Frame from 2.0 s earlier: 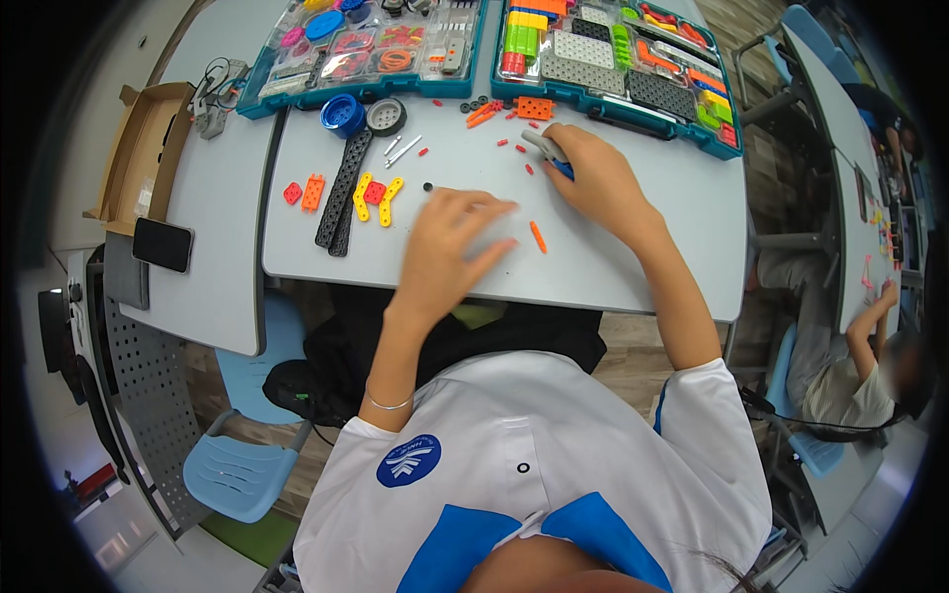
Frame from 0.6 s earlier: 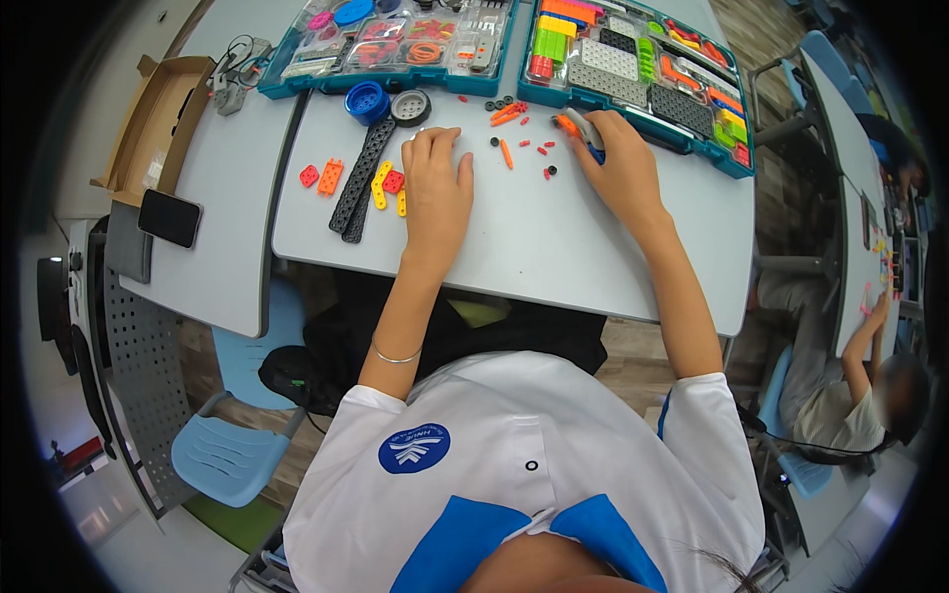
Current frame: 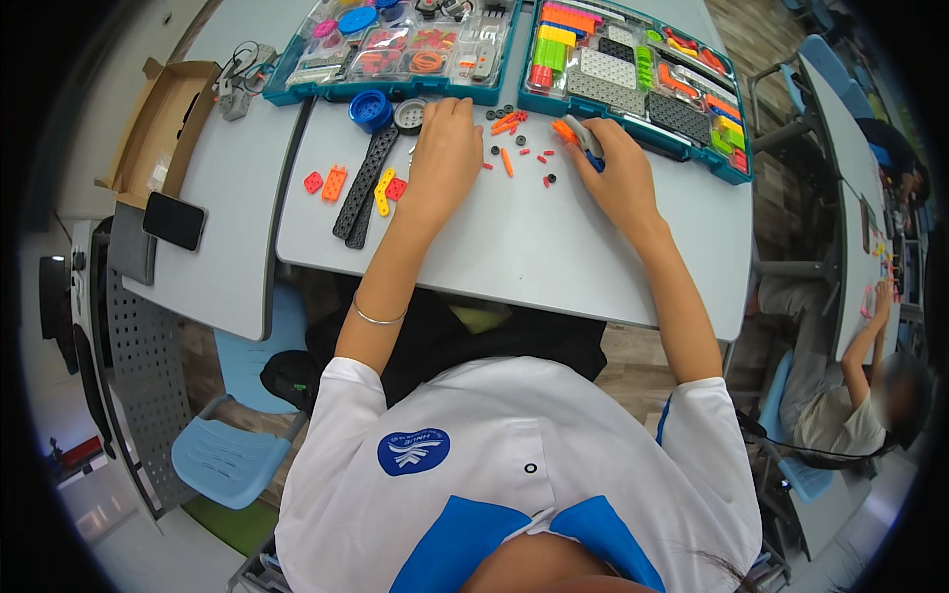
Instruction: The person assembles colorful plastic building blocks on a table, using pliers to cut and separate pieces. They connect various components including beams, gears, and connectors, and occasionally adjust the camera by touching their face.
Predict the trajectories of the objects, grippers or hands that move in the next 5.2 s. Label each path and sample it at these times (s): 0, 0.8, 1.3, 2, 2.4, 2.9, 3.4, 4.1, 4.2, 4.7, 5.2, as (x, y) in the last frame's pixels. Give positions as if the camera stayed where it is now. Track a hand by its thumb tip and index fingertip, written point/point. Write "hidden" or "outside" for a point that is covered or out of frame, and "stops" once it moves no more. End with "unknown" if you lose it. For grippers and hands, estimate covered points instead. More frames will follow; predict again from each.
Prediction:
blue-handled pliers: (587, 145) (594, 158) (585, 153) (586, 151) (592, 155) (588, 153) (566, 166) (585, 151) (588, 153) (595, 181) (595, 181)
orange perforated block: (565, 132) (549, 140) (549, 144) (550, 142) (547, 140) (497, 95) (330, 190) (342, 195) stops
left hand: (471, 128)/(470, 102) (516, 148)/(503, 103) (514, 147)/(509, 113) (523, 155)/(524, 123) (527, 155)/(532, 126) (472, 101)/(473, 87) (316, 190)/(322, 184) (324, 192)/(320, 188) stops
right hand: (571, 149)/(582, 130) (556, 156)/(565, 137) (556, 163)/(565, 140) (557, 159)/(567, 140) (558, 161)/(569, 142) (548, 156)/(562, 129) (561, 166)/(568, 143) (578, 153)/(584, 134) (578, 152)/(585, 135) (493, 181)/(508, 121) (447, 183)/(454, 142)

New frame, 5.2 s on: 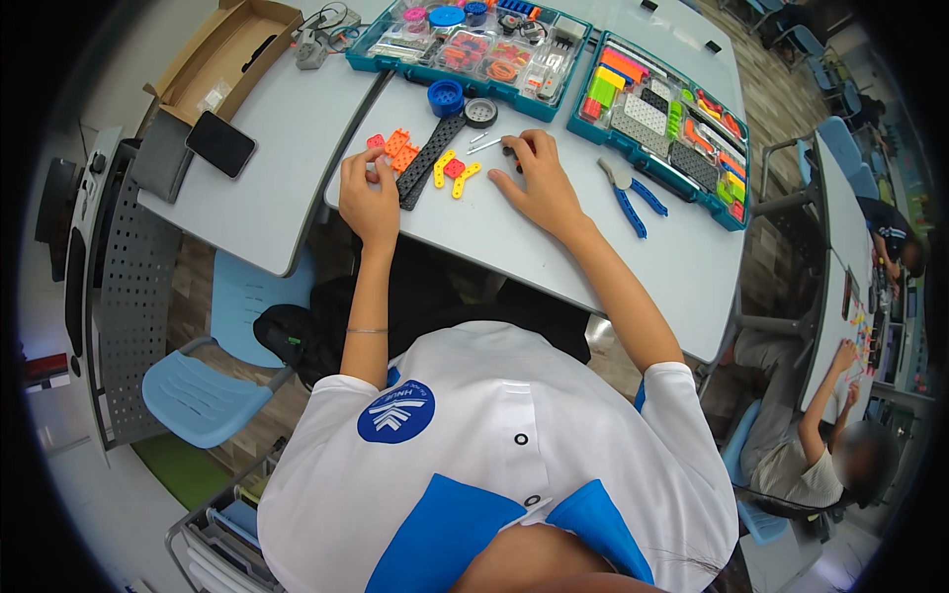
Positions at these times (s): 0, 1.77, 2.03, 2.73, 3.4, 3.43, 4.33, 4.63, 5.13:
left hand: (381, 160)/(383, 151) (527, 12)/(570, 10) outside outside (503, 1)/outside (504, 2)/outside (526, 11)/outside (573, 36)/(620, 39) (660, 193)/(685, 129)
right hand: (493, 177)/(507, 144) (519, 31)/(473, 20) outside outside (509, 7)/outside (511, 7)/outside (529, 10)/outside (565, 24)/outside (622, 171)/(576, 105)

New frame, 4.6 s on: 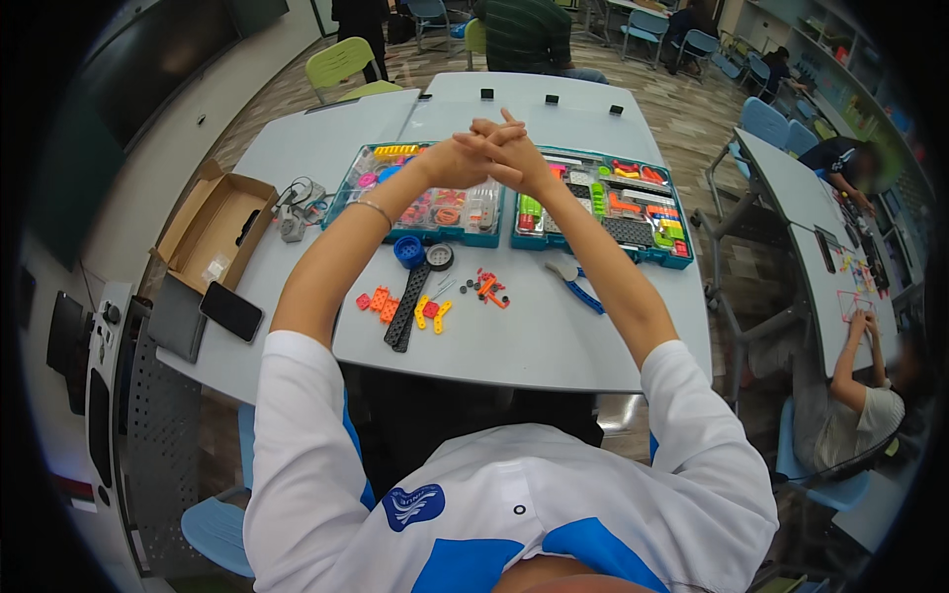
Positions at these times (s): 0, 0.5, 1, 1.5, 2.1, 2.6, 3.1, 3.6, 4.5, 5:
left hand: (491, 164)/(526, 152) (590, 272)/(583, 213) (413, 359)/(380, 340) (411, 331)/(384, 310) (404, 330)/(389, 319) (406, 328)/(391, 316) (406, 328)/(391, 316) (406, 327)/(391, 315) (390, 328)/(384, 315) (385, 328)/(380, 314)
right hand: (482, 156)/(456, 138) (550, 269)/(497, 232) (406, 395)/(380, 368) (414, 401)/(408, 390) (412, 389)/(406, 382) (413, 389)/(408, 383) (413, 389)/(408, 383) (412, 388)/(408, 385) (480, 308)/(472, 298) (490, 291)/(485, 278)

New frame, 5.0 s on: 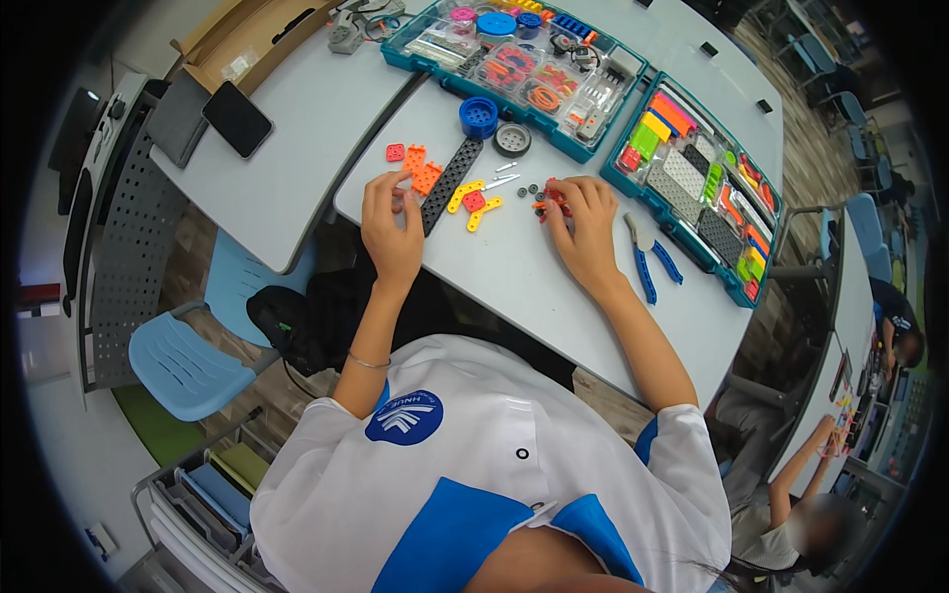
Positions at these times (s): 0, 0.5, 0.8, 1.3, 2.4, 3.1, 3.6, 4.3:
long black perforated beam: (446, 185) (445, 187) (496, 191) (536, 253) (535, 244) (528, 242) (538, 245) (537, 247)
small red pin: hidden hidden hidden hidden (543, 193) (505, 225) hidden hidden
left hand: (410, 193)/(410, 174) (434, 222)/(416, 206) (464, 230)/(453, 204) (498, 261)/(504, 229) (503, 251)/(505, 214) (504, 251)/(503, 216) (502, 250)/(503, 213) (493, 248)/(502, 212)
right hand: (550, 206)/(552, 190) (547, 207)/(552, 189) (541, 214)/(550, 189) (574, 194)/(573, 188) (548, 202)/(551, 190) (519, 230)/(518, 222) (510, 240)/(509, 225) (508, 237)/(507, 226)

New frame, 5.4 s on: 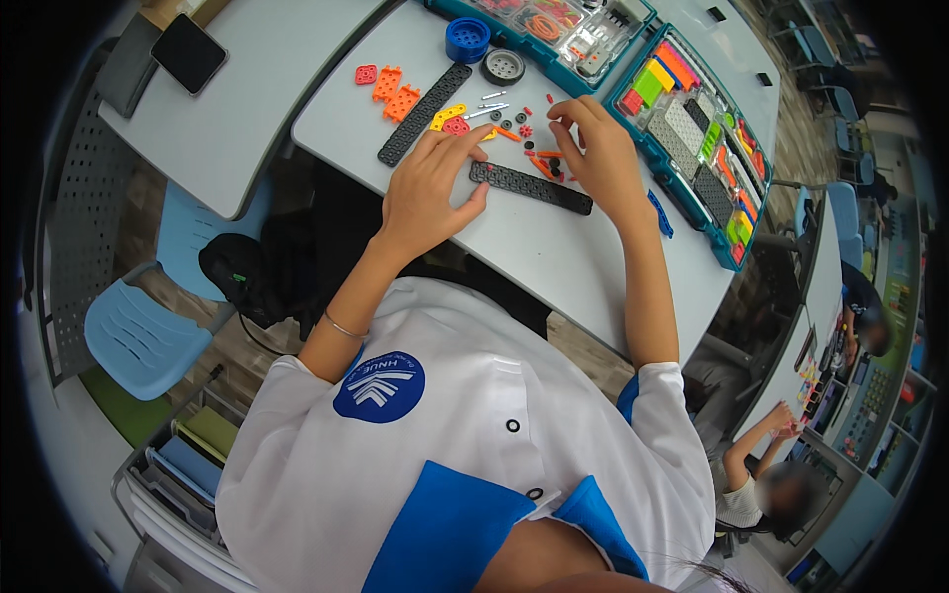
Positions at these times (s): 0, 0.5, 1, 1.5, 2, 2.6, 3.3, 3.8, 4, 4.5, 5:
small red pin: hidden hidden (510, 176) (496, 168) (491, 172) (486, 179) (502, 173) (488, 177) (490, 178) stops
right hand: (550, 129)/(549, 115) (534, 127)/(531, 117) (516, 180)/(514, 169) (512, 182)/(509, 170) (499, 184)/(501, 176) (497, 184)/(497, 176) (502, 180)/(505, 173) (498, 186)/(498, 176) (501, 190)/(498, 175) (495, 189)/(491, 167) (571, 133)/(569, 127)

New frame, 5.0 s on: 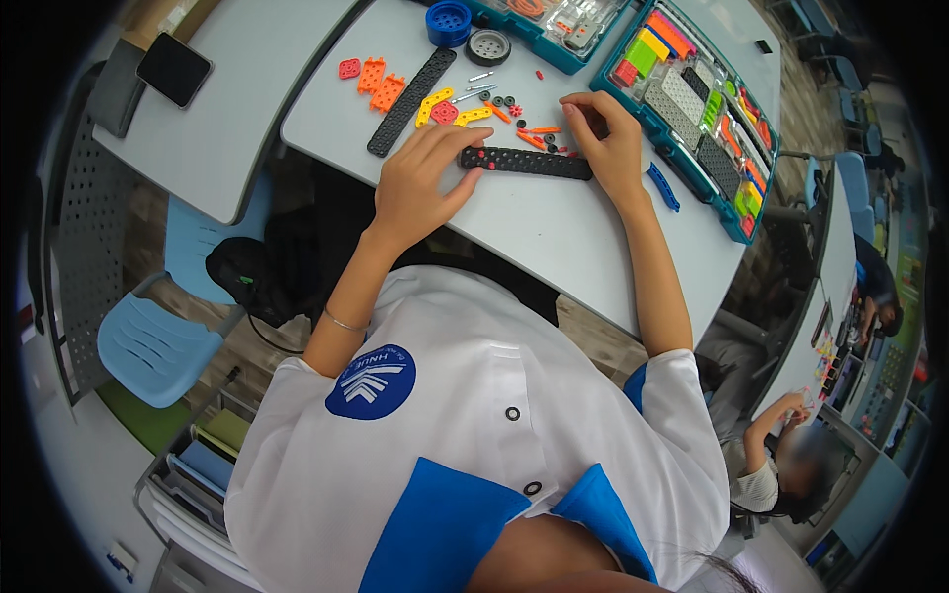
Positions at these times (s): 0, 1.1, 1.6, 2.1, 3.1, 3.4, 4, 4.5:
long black perforated beam: (526, 162) (500, 95) (505, 109) (514, 118) (506, 111) (460, 62) (509, 117) (515, 122)
small red pin: (491, 165) (458, 106) hidden hidden hidden hidden hidden hidden
small red pin: hidden hidden (509, 115) (504, 127) (489, 117) (424, 87) (498, 120) (504, 129)
left hand: (469, 171)/(487, 127) (440, 100)/(452, 100) (465, 120)/(470, 115) (478, 146)/(472, 135) (458, 136)/(458, 127) (404, 92)/(418, 93) (470, 135)/(463, 128) (470, 144)/(468, 135)
right hand: (566, 110)/(564, 105) (522, 135)/(524, 127) (516, 126)/(521, 114) (510, 134)/(519, 123) (517, 137)/(524, 128) (541, 142)/(545, 136) (533, 133)/(535, 125) (509, 149)/(513, 139)

